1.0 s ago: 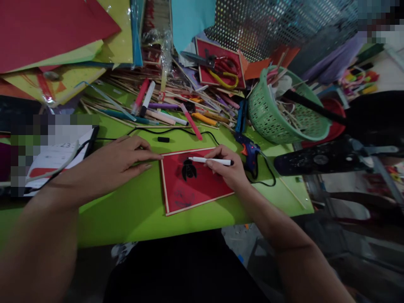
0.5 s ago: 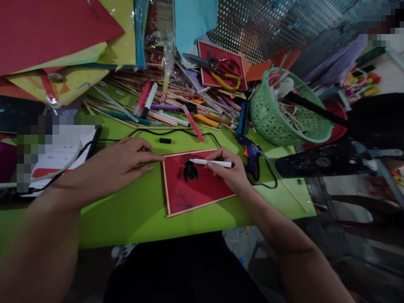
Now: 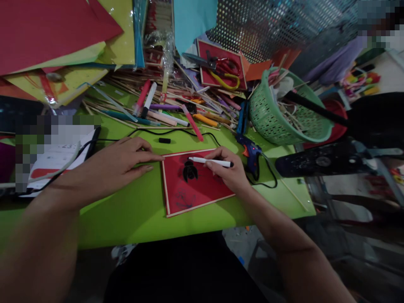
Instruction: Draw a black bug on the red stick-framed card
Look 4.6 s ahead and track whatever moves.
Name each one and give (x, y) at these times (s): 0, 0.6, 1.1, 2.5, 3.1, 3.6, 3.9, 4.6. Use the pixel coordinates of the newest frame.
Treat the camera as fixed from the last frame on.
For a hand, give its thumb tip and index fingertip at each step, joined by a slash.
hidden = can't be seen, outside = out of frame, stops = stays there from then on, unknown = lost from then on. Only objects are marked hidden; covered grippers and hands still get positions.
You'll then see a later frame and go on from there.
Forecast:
right hand: (203, 162)/(207, 162) (203, 161)/(207, 162) (207, 160)/(210, 160) (208, 160)/(212, 160) (211, 160)/(215, 159) stops

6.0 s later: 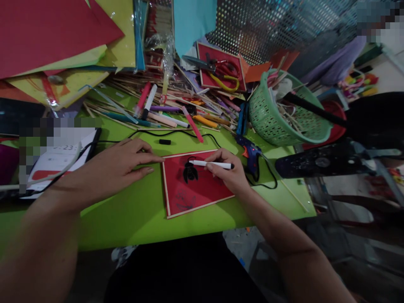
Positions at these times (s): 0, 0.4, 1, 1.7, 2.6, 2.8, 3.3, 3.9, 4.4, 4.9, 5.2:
white marker with black tip: (211, 164) (210, 164) (207, 163) (204, 164) (202, 166) (204, 165) (209, 162) (220, 155) (223, 154) (235, 152) (239, 151)
left hand: (152, 165)/(163, 161) (153, 165)/(163, 162) (152, 166)/(163, 163) (153, 167)/(163, 163) (151, 164)/(162, 162) (152, 164)/(161, 163) (153, 165)/(162, 162) (153, 165)/(161, 162) (152, 162)/(159, 160) (165, 157)/(162, 155) (163, 153)/(161, 154)
right hand: (204, 164)/(207, 164) (203, 164)/(207, 164) (199, 164)/(203, 164) (196, 166)/(198, 164) (195, 169)/(197, 167) (196, 167)/(198, 166) (202, 162)/(204, 161) (217, 153)/(216, 152) (219, 151)/(216, 151) (234, 148)/(230, 147) (237, 149)/(232, 146)

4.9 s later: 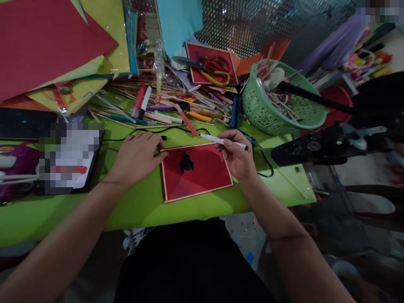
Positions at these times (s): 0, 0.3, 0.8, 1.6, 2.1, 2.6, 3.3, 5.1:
white marker with black tip: (223, 141) (227, 141) (230, 139) (249, 100) (251, 107) (249, 109) (246, 111) (223, 125)
red stick-framed card with bug drawing: (195, 171) (195, 171) (195, 170) (198, 133) (201, 133) (199, 136) (198, 138) (194, 135)
left hand: (163, 152)/(160, 151) (161, 149)/(159, 150) (171, 142)/(166, 138) (162, 99)/(153, 98) (174, 106)/(188, 117) (171, 106)/(187, 118) (170, 110)/(186, 122) (165, 107)/(184, 115)
right hand: (221, 138)/(220, 138) (224, 139)/(222, 137) (228, 136)/(225, 135) (231, 109)/(244, 92) (234, 114)/(246, 100) (232, 117)/(243, 103) (230, 118)/(240, 105) (218, 125)/(216, 120)

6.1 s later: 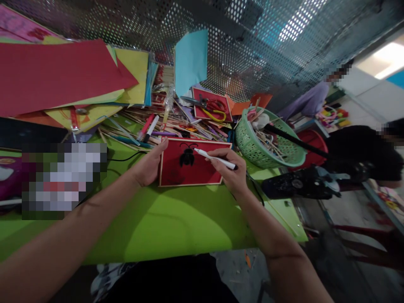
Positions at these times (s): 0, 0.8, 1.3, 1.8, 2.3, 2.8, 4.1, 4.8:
white marker with black tip: (216, 159) (215, 159) (215, 159) (215, 159) (214, 159) (214, 159) (215, 157) (207, 160)
right hand: (209, 159)/(207, 156) (208, 159)/(206, 156) (209, 159)/(206, 156) (208, 159)/(206, 157) (207, 159)/(205, 156) (208, 159)/(205, 156) (209, 157)/(207, 155) (201, 161)/(199, 158)

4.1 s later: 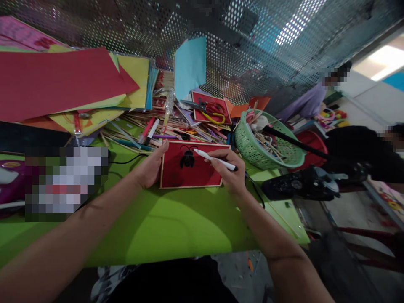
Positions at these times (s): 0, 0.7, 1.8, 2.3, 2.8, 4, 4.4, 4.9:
white marker with black tip: (215, 159) (207, 161) (208, 161) (207, 161) (207, 160) (223, 158) (228, 155) (224, 156)
left hand: (171, 140)/(186, 147) (173, 140)/(187, 148) (173, 141)/(188, 147) (172, 140)/(189, 147) (173, 141)/(188, 146) (168, 138)/(183, 144) (163, 133)/(180, 138) (161, 133)/(176, 136)
right hand: (209, 159)/(207, 156) (201, 162)/(199, 160) (201, 162)/(199, 159) (201, 163)/(199, 159) (200, 162)/(199, 159) (217, 158)/(216, 154) (224, 154)/(222, 151) (220, 154)/(218, 151)

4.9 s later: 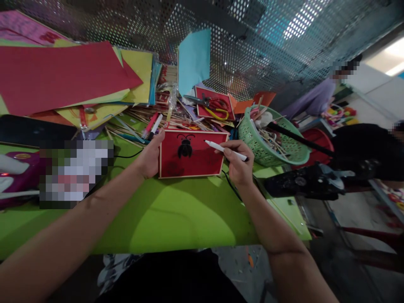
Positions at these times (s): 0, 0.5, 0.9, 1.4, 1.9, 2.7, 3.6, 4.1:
red stick-framed card with bug drawing: (192, 155) (193, 156) (193, 156) (193, 157) (195, 156) (201, 154) (196, 155) (195, 158)
left hand: (164, 127)/(179, 131) (169, 130)/(182, 132) (168, 131)/(182, 136) (169, 132)/(184, 136) (168, 131)/(184, 136) (174, 137)/(184, 136) stops

